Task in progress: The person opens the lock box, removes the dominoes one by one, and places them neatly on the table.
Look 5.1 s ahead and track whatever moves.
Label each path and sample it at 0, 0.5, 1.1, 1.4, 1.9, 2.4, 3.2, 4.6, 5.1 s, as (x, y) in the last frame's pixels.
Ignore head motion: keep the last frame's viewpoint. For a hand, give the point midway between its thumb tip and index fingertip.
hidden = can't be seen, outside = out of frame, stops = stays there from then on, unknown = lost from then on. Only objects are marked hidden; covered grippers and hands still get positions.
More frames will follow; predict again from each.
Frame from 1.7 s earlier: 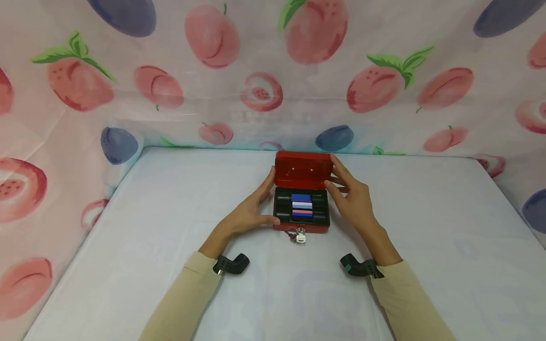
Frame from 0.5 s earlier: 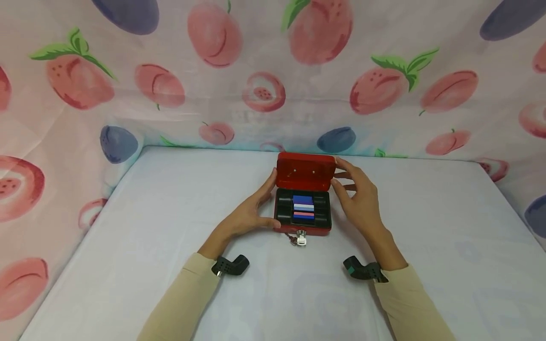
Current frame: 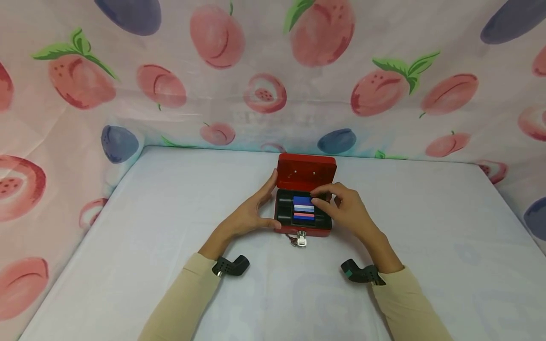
right hand: (314, 198) (306, 205) stops

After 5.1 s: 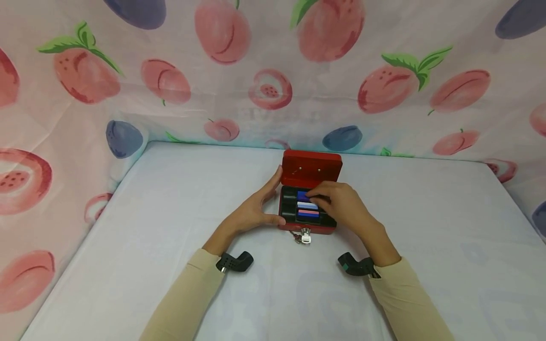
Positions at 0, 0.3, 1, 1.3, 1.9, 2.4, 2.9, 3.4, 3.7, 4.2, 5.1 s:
purple domino: (305, 194) (306, 194) (313, 191) (320, 191) (340, 188) (355, 183) (361, 186) (358, 192) (356, 193) stops
right hand: (311, 200) (311, 198) (318, 191) (325, 190) (344, 186) (360, 181) (367, 182) (364, 189) (361, 191) (359, 191) (356, 192)

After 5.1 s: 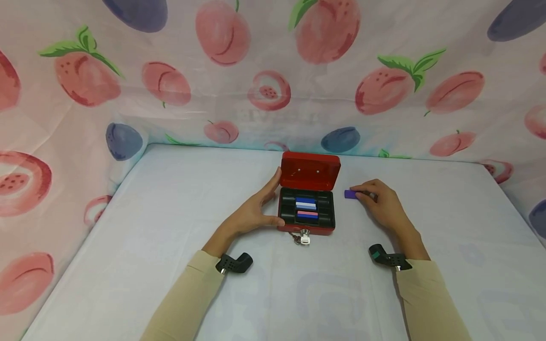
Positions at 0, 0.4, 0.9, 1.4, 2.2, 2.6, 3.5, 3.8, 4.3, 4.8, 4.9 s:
right hand: (355, 193) (354, 193) (353, 193) (354, 193) (353, 192) (355, 188) (356, 184) (354, 183) (345, 186) (336, 190) (334, 191)

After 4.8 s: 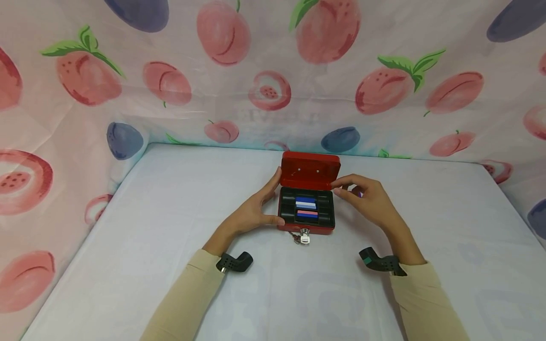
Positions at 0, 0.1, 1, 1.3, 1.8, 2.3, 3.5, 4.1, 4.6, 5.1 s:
white domino: (305, 204) (305, 204) (305, 204) (305, 204) (304, 203) (304, 204) (306, 203) (306, 203) (309, 199) (315, 193)
right hand: (336, 189) (334, 190) (316, 201) (313, 201) (309, 204) (308, 205) (309, 204) (308, 203) (311, 198) (318, 191)

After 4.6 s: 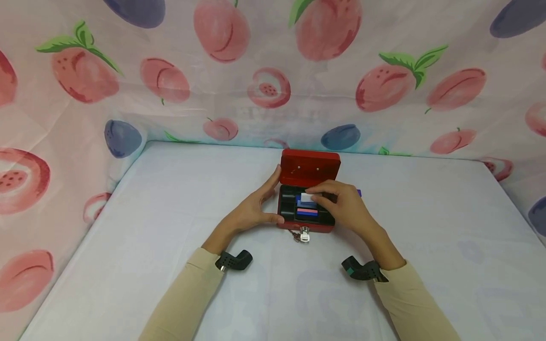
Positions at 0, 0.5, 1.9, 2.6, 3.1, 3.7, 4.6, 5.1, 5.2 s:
white domino: (309, 198) (315, 192) (369, 178) (374, 180) (372, 189) stops
right hand: (311, 197) (318, 190) (376, 175) (381, 177) (377, 186) stops

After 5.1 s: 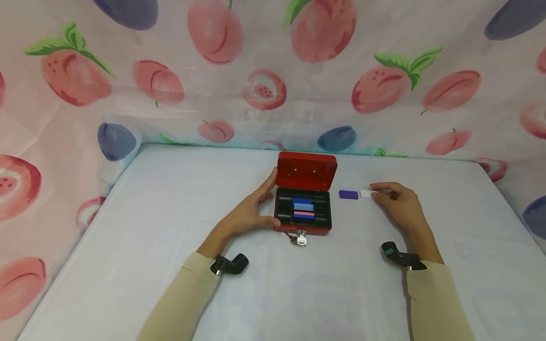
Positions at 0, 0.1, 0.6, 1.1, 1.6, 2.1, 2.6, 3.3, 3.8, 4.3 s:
right hand: (373, 189) (373, 190) (373, 189) (374, 189) (376, 185) (351, 182) (311, 200) (305, 205) stops

